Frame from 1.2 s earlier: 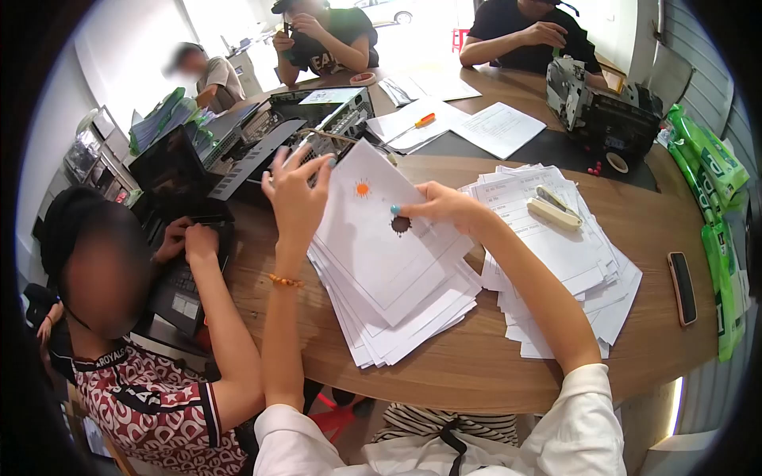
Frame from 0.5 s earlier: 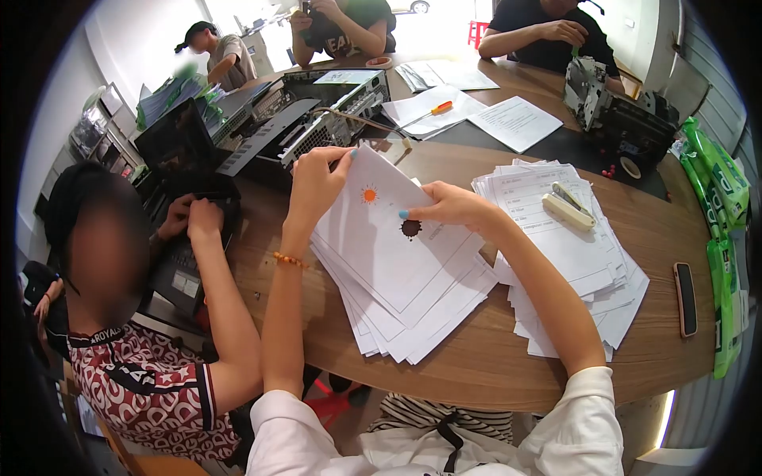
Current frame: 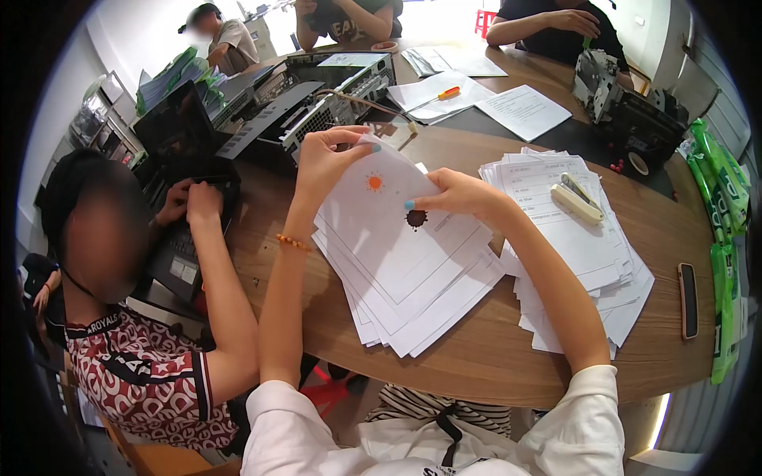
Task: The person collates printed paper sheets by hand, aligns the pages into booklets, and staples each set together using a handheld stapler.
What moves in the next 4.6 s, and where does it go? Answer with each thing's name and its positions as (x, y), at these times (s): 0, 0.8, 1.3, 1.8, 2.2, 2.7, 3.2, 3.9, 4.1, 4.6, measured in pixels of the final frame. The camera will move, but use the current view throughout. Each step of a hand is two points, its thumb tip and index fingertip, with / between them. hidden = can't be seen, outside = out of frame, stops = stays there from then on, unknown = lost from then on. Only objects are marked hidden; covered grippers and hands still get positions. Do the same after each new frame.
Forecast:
paper set with orange and black ink splats: (401, 224) (401, 214) (419, 245) (421, 248) (426, 246) (425, 251) (426, 254) (441, 264) (432, 269) (470, 235)
cream handheld stapler: (576, 202) (576, 202) (576, 202) (558, 174) (540, 150) (474, 173) (465, 174) (460, 173) (468, 157) (474, 183)
left hand: (370, 148)/(368, 142) (363, 139)/(370, 133) (394, 157)/(398, 146) (395, 168)/(391, 171) (401, 168)/(402, 162) (411, 171)/(413, 168) (417, 174)/(419, 172) (437, 193)/(438, 170) (421, 197)/(426, 171) (403, 147)/(407, 132)
right hand: (411, 208)/(414, 202) (414, 204)/(409, 196) (420, 162)/(418, 158) (542, 203)/(559, 157) (546, 166)/(543, 149) (479, 188)/(473, 163) (473, 184)/(468, 164) (471, 179)/(465, 162) (478, 171)/(475, 158) (487, 179)/(475, 183)

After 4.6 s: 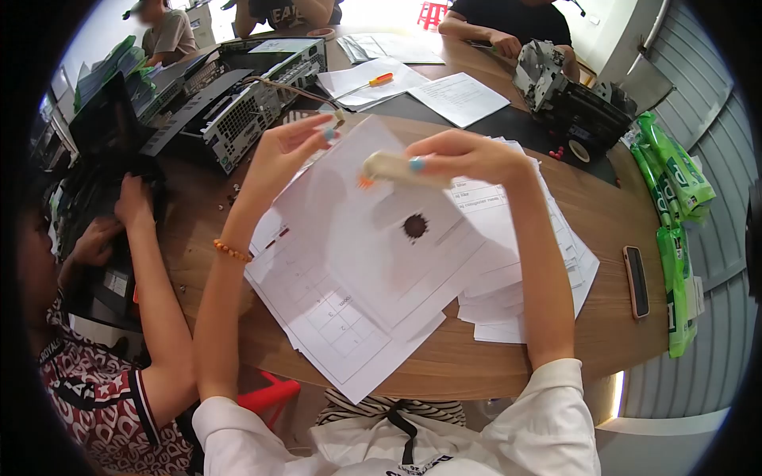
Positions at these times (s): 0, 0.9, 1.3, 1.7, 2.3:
paper set with orange and black ink splats: (399, 226) (496, 207) stops
cream handheld stapler: (402, 170) (519, 171) (507, 184) stops
paper set with printed text and tables: (339, 319) (339, 319) (339, 319) (323, 254) (323, 216)
left hand: (326, 134)/(332, 118) (313, 188)/(301, 175) (317, 199)/(299, 172) (320, 190)/(315, 181) (284, 142)/(292, 133)
right hand: (416, 166)/(404, 170) (523, 165)/(523, 158) (363, 202)/(377, 172) (345, 195)/(363, 184) (366, 163)/(364, 166)

